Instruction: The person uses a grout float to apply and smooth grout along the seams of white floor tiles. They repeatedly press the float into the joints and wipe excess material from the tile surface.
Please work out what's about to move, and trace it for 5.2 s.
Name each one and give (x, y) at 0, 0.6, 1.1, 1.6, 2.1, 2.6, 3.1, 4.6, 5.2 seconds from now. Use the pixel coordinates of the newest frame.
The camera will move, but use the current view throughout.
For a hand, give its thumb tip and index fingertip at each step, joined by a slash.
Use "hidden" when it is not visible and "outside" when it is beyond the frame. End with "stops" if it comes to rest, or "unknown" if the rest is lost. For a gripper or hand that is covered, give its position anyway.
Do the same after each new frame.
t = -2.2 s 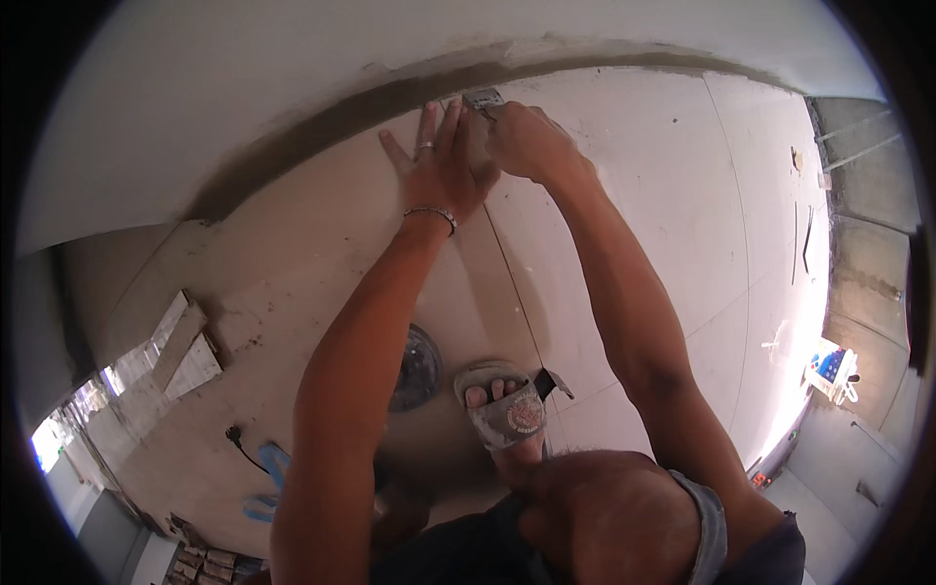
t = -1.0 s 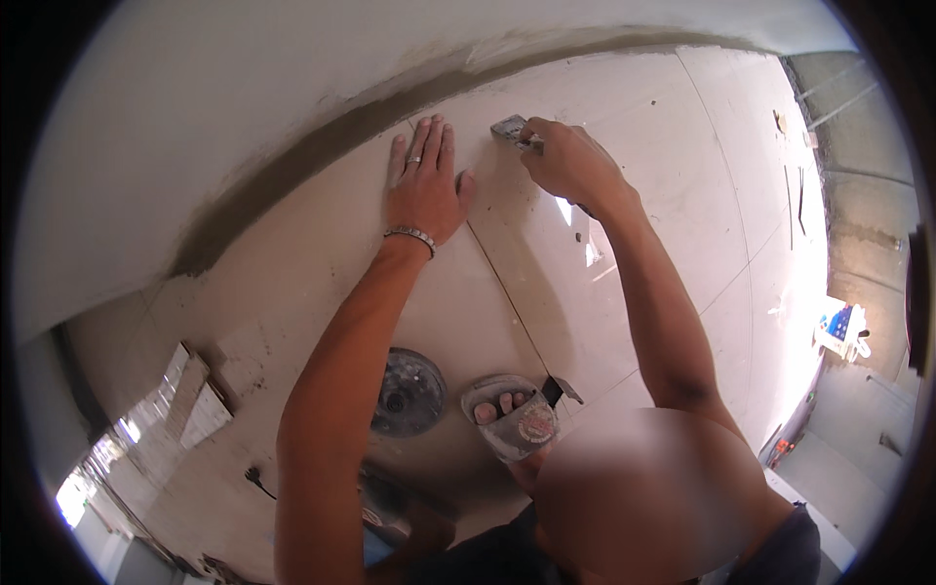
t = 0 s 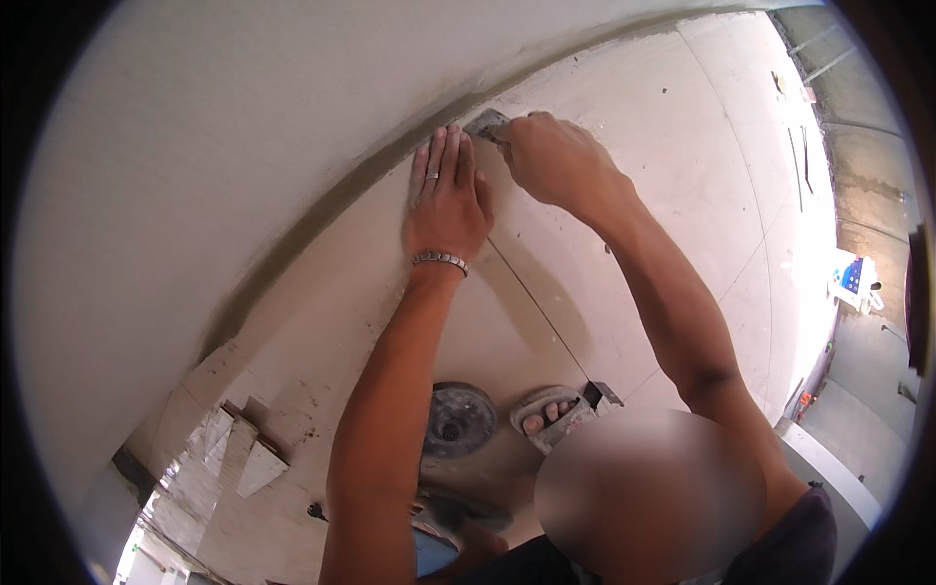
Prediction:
metal putty knife: (494, 129) (530, 122) (518, 117) (542, 100) (553, 89) (575, 90) (590, 87) (808, 461) (742, 166)
left hand: (476, 171)/(461, 134) (495, 183)/(481, 135) (492, 180)/(473, 134) (482, 179)/(473, 137) (481, 181)/(473, 137) (478, 182)/(472, 136) (477, 181)/(470, 135) (477, 195)/(469, 136) (451, 212)/(442, 159)
right hand: (516, 148)/(518, 147) (549, 136)/(542, 134) (533, 139)/(526, 134) (561, 120)/(554, 114) (573, 112)/(558, 97) (588, 107)/(575, 94) (602, 106)/(587, 89) (803, 468)/(809, 458) (746, 172)/(738, 155)

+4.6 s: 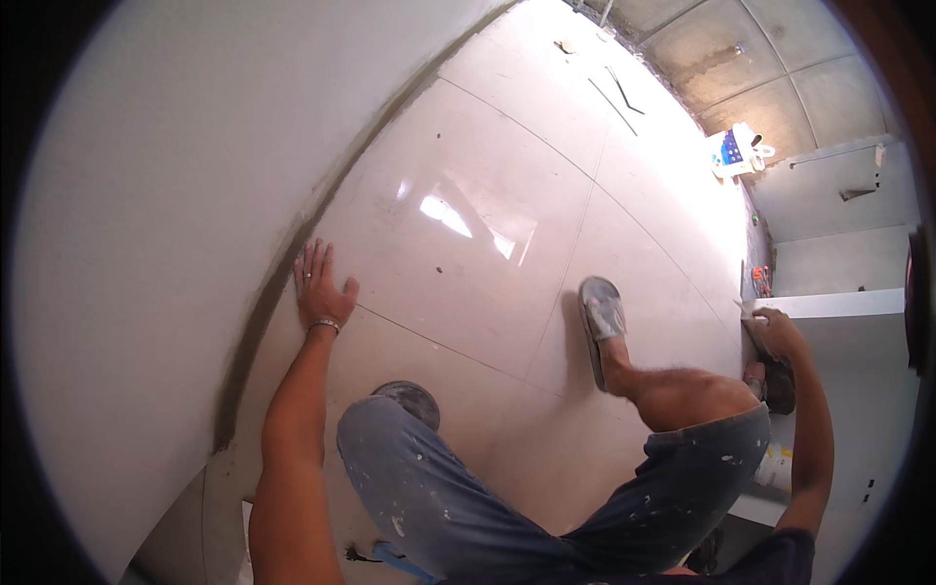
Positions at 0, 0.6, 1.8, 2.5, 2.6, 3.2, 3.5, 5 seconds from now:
metal putty knife: (752, 314) (535, 145) (460, 87) (450, 85) (445, 84) (451, 91) (449, 94) (443, 95)
left hand: (349, 279)/(327, 245) (338, 298)/(319, 267) (449, 96)/(457, 104) (440, 85)/(444, 90) (438, 85)/(439, 91) (439, 92)/(443, 100) (437, 96)/(440, 103) (428, 98)/(434, 106)
right hand: (749, 323)/(753, 312) (538, 148)/(530, 138) (479, 88)/(474, 89) (466, 82)/(460, 86) (465, 83)/(459, 86) (469, 86)/(464, 90) (464, 88)/(460, 95) (460, 91)/(456, 97)

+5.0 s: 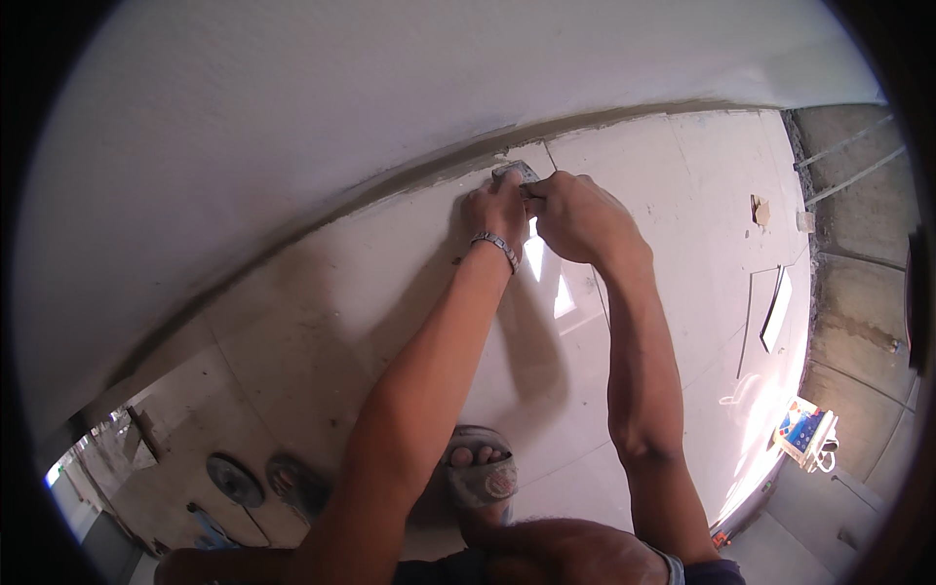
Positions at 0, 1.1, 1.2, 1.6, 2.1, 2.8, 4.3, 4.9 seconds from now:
metal putty knife: (525, 178) (500, 169) (505, 179) (494, 180) (478, 189) (455, 186) (439, 194) (429, 197)
left hand: (506, 164)/(514, 177) (482, 164)/(492, 176) (480, 167)/(492, 179) (470, 170)/(478, 183) (457, 176)/(467, 188) (444, 181)/(446, 195) (426, 182)/(432, 198) (420, 187)/(428, 202)
right hand: (543, 200)/(535, 202) (518, 196)/(514, 204) (517, 201)/(514, 209) (501, 208)/(502, 212) (489, 218)/(489, 221) (456, 231)/(461, 227) (437, 233)/(445, 242) (430, 242)/(437, 246)

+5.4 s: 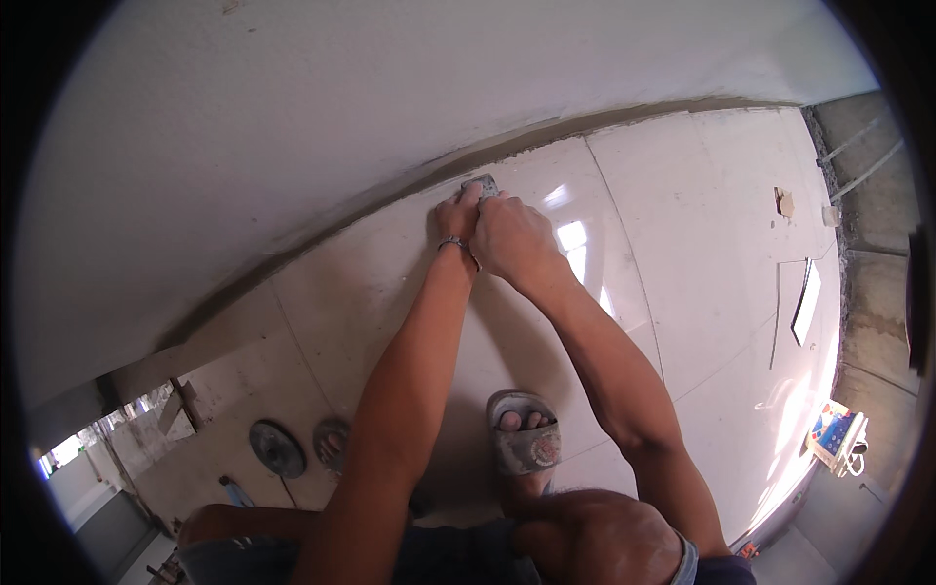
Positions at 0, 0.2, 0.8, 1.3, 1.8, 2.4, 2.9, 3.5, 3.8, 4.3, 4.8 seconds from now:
metal putty knife: (487, 189) (486, 184) (478, 187) (476, 197) (463, 197) (465, 195) (468, 222) (451, 218) (452, 197) (448, 196) (468, 195)
left hand: (477, 180)/(479, 197) (472, 174)/(479, 194) (468, 178)/(472, 194) (464, 187)/(466, 202) (457, 188)/(456, 204) (454, 183)/(455, 197) (459, 202)/(461, 214) (440, 202)/(441, 211) (442, 186)/(442, 199) (444, 185)/(442, 199) (458, 181)/(453, 194)
right hand: (485, 217)/(493, 224) (484, 216)/(492, 224) (477, 220)/(481, 223) (472, 220)/(480, 225) (458, 233)/(467, 235) (455, 230)/(463, 229) (461, 249)/(470, 242) (442, 252)/(450, 248) (447, 238)/(453, 238) (448, 237)/(455, 236) (461, 230)/(468, 224)

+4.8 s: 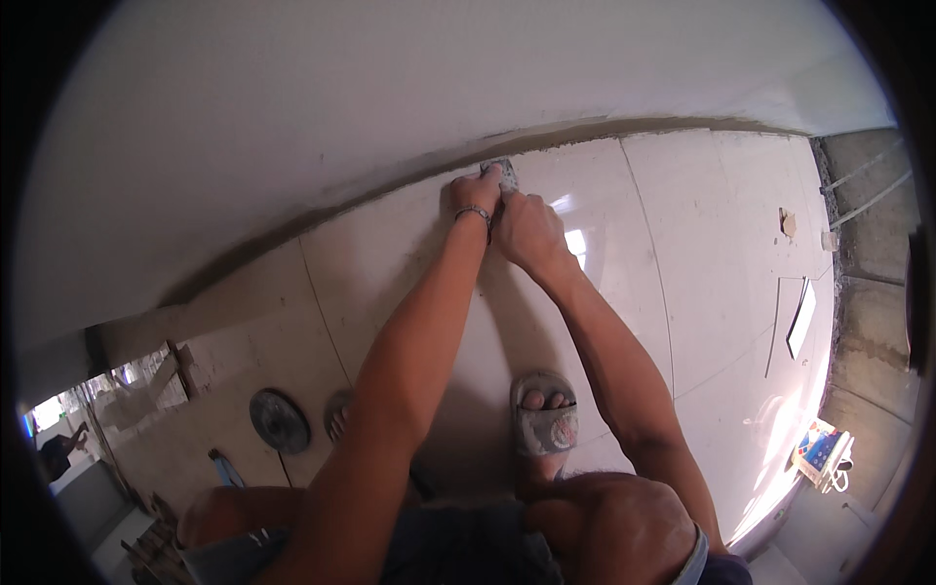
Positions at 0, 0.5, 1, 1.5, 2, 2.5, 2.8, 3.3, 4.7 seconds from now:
metal putty knife: (506, 180) (479, 232) (476, 199) (478, 188) (453, 213) (451, 200) (446, 204) (439, 224) (577, 253)
left hand: (495, 167)/(486, 180) (464, 200)/(482, 208) (465, 183)/(478, 189) (465, 168)/(483, 177) (441, 187)/(460, 193) (437, 187)/(452, 194) (436, 191)/(451, 198) (425, 196)/(442, 199) (426, 204)/(374, 205)
right hand: (501, 210)/(506, 206) (482, 240)/(475, 253) (476, 215)/(473, 221) (477, 204)/(473, 206) (445, 223)/(445, 223) (441, 218)/(441, 217) (436, 224)/(436, 222) (430, 232)/(428, 231) (583, 277)/(578, 263)

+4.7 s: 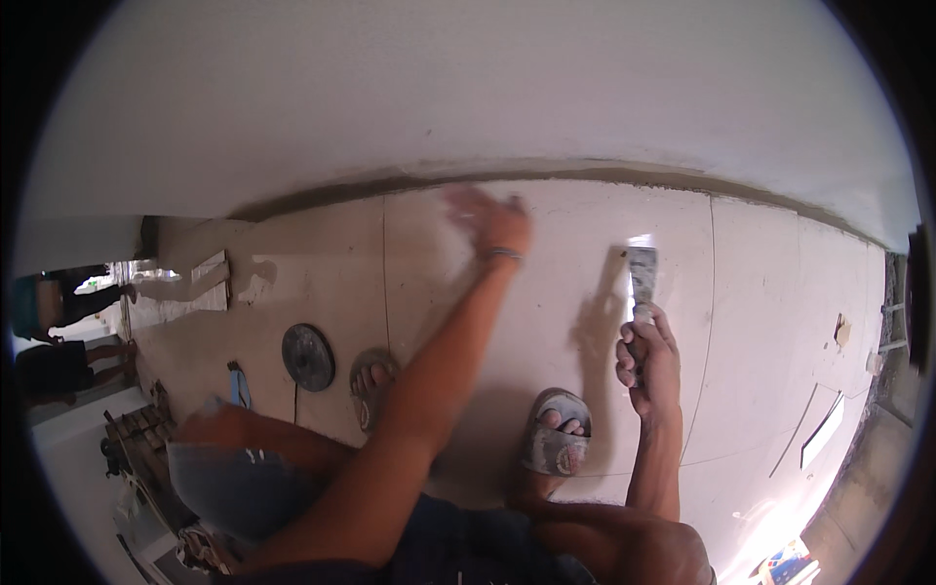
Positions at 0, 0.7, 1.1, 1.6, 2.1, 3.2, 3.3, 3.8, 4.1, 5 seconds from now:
metal putty knife: (642, 295) (640, 336) (650, 346) (422, 274) (386, 254) (394, 245) (395, 246) (406, 239) (408, 242) (405, 252)
left hand: (518, 204)/(469, 189) (386, 268)/(381, 240) (493, 240)/(472, 205) (413, 239)/(426, 256) (389, 218)/(386, 235) (388, 205)/(386, 226) (388, 204)/(386, 226) (407, 205)/(408, 220) (405, 206)/(405, 222) (400, 207)/(399, 227)
right hand: (640, 320)/(640, 305) (639, 332)/(641, 323) (652, 341)/(659, 341) (413, 262)/(410, 268) (382, 232)/(383, 238) (387, 225)/(388, 227) (387, 226)/(388, 228) (397, 214)/(396, 221) (399, 218)/(399, 223) (395, 229)/(397, 234)

